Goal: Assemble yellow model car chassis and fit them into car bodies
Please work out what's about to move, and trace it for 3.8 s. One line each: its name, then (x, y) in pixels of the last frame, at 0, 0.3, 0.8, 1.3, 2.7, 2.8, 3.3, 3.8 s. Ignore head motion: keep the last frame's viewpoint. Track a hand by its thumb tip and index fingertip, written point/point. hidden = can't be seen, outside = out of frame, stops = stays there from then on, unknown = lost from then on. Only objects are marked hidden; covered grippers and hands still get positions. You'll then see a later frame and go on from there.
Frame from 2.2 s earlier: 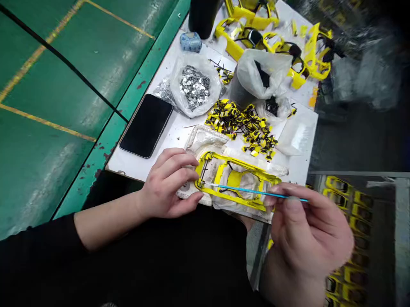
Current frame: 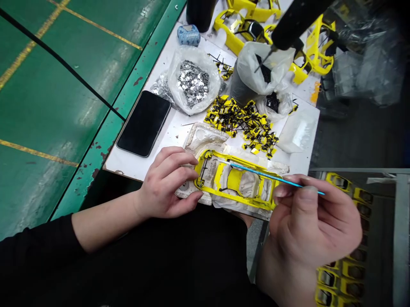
thin blue applicator stick: (274, 177) (269, 174) (265, 173) (264, 176) (349, 160) (340, 156) (326, 158) (320, 159)
left hand: (202, 194)/(199, 180) (201, 193)/(200, 180) (200, 193)/(200, 180) (200, 192)/(198, 180) (192, 183)/(197, 176) (192, 182)/(197, 174) (190, 183)/(197, 175) (182, 169)/(191, 160)
right hand: (301, 186)/(306, 180) (291, 181)/(300, 176) (288, 178)/(297, 171) (287, 181)/(299, 174) (355, 177)/(356, 167) (343, 173)/(345, 164) (324, 167)/(318, 158) (314, 171)/(309, 160)

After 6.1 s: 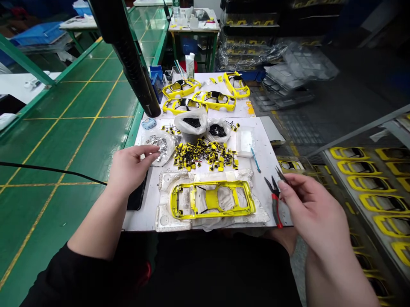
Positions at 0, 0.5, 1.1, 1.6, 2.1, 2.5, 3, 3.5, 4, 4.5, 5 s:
metal tweezers: (283, 177) (216, 206) (206, 211) (202, 213) (199, 213) (189, 213) (187, 213) (187, 213) (194, 211) (222, 204) (236, 207)
small silver part: (158, 151) (193, 208) (194, 212) (190, 214) (192, 213) (181, 214) stops
left hand: (158, 154)/(157, 149) (188, 207)/(190, 208) (187, 211)/(194, 214) (184, 213)/(190, 215) (172, 218)/(168, 211) (175, 221)/(174, 218) (176, 221)/(175, 219) (176, 221)/(178, 216) (177, 221)/(178, 215) (176, 222)/(179, 215) (160, 154)/(160, 153)
right hand: (280, 185)/(279, 177) (219, 209)/(215, 204) (210, 214)/(206, 211) (205, 215)/(202, 213) (202, 213)/(204, 215) (191, 212)/(199, 217) (190, 212)/(198, 216) (190, 212)/(200, 219) (197, 211)/(203, 213) (224, 205)/(226, 206) (237, 208)/(238, 207)

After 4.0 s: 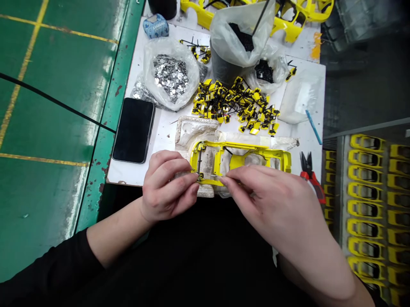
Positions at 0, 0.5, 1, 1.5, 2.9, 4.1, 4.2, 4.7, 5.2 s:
metal tweezers: (219, 177) (259, 174) (274, 180) (277, 177) (243, 176) (229, 153) (223, 151) (213, 151) (212, 147)
small silver part: hidden hidden hidden (167, 71) (232, 172) (222, 151) (216, 149) (205, 148) (204, 145)
left hand: (196, 185)/(200, 178) (196, 186)/(203, 180) (174, 87)/(173, 87) (164, 75)/(169, 72) (222, 179)/(240, 184) (191, 155)/(192, 154) (192, 156)/(191, 154) (194, 158)/(194, 156) (196, 161)/(201, 153)
right hand: (227, 178)/(228, 181) (265, 177)/(262, 177) (277, 182)/(274, 180) (278, 179)/(272, 177) (247, 179)/(242, 182) (231, 154)/(233, 163) (227, 151)/(234, 161) (216, 150)/(227, 158) (217, 149)/(226, 158)

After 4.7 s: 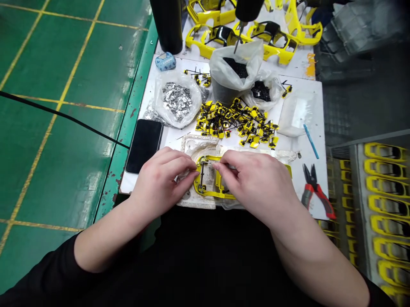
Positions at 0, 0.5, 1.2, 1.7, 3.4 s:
metal tweezers: (214, 165) (213, 161) (258, 169) (305, 183) hidden
black electric screwdriver: (249, 10) (249, 10) (249, 10) (249, 10) (384, 206)
left hand: (196, 172)/(197, 170) (199, 174)/(203, 167) (200, 174)/(201, 167) (201, 170)/(200, 166) (267, 97)/(269, 84)
right hand: (217, 164)/(228, 171) (218, 163)/(227, 171) (258, 174)/(258, 176) (313, 192)/(310, 183) unknown

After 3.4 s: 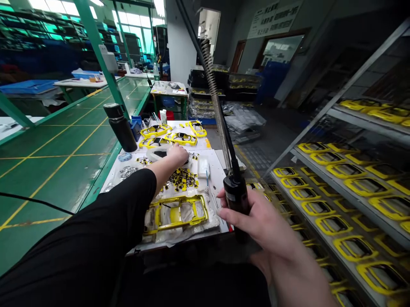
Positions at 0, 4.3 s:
black electric screwdriver: (237, 200) (170, 155)
left hand: (189, 163)/(189, 156) (139, 225)/(142, 227)
right hand: (217, 211)/(217, 196) (100, 170)/(114, 174)

